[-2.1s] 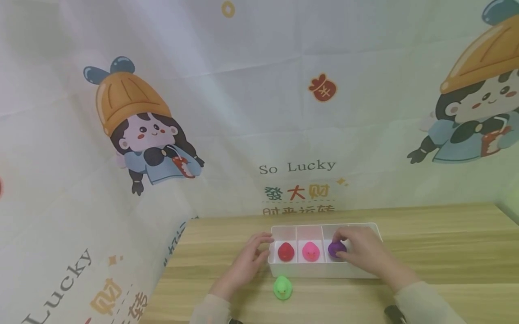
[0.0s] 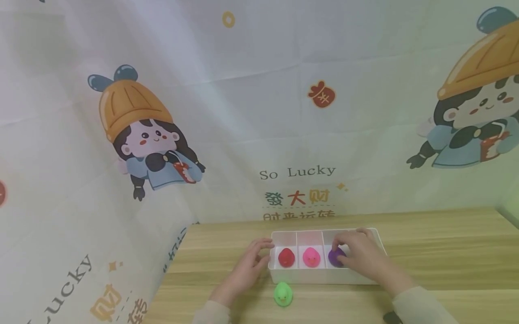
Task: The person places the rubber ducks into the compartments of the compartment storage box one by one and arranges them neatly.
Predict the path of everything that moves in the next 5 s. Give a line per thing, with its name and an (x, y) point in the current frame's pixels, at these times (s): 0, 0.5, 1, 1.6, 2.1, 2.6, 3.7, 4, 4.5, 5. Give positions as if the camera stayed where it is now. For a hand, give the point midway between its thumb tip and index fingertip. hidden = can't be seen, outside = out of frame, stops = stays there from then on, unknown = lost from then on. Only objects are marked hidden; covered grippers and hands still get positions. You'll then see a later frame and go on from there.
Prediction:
right hand: (323, 248) (321, 246) (317, 247) (309, 256) (301, 267) (289, 276) (279, 284) (277, 285) (273, 286) (273, 285)

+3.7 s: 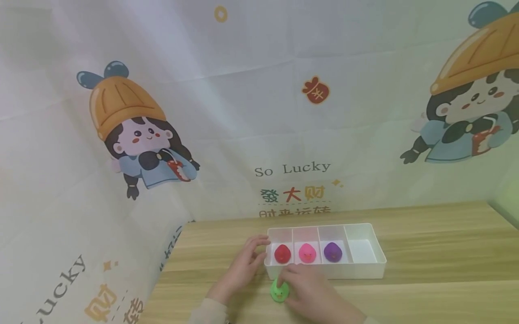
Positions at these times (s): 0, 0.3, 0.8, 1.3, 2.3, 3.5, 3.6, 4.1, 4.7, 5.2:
green rubber duck: (279, 290) (279, 290) (278, 290) (279, 290) (285, 284) (304, 265) (308, 262) (323, 254) (332, 251) (341, 248)
right hand: (275, 281) (274, 282) (270, 282) (269, 282) (275, 276) (297, 258) (301, 256) (313, 249) (322, 245) (329, 242)

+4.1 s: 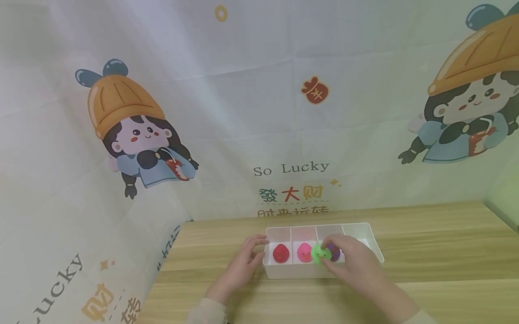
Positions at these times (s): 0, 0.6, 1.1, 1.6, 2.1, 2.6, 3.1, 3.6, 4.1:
green rubber duck: (321, 254) (331, 250) (340, 248) (348, 245) (358, 240) (361, 247) (360, 252) stops
right hand: (311, 249) (321, 244) (328, 241) (335, 237) (344, 234) (345, 237) (343, 242) stops

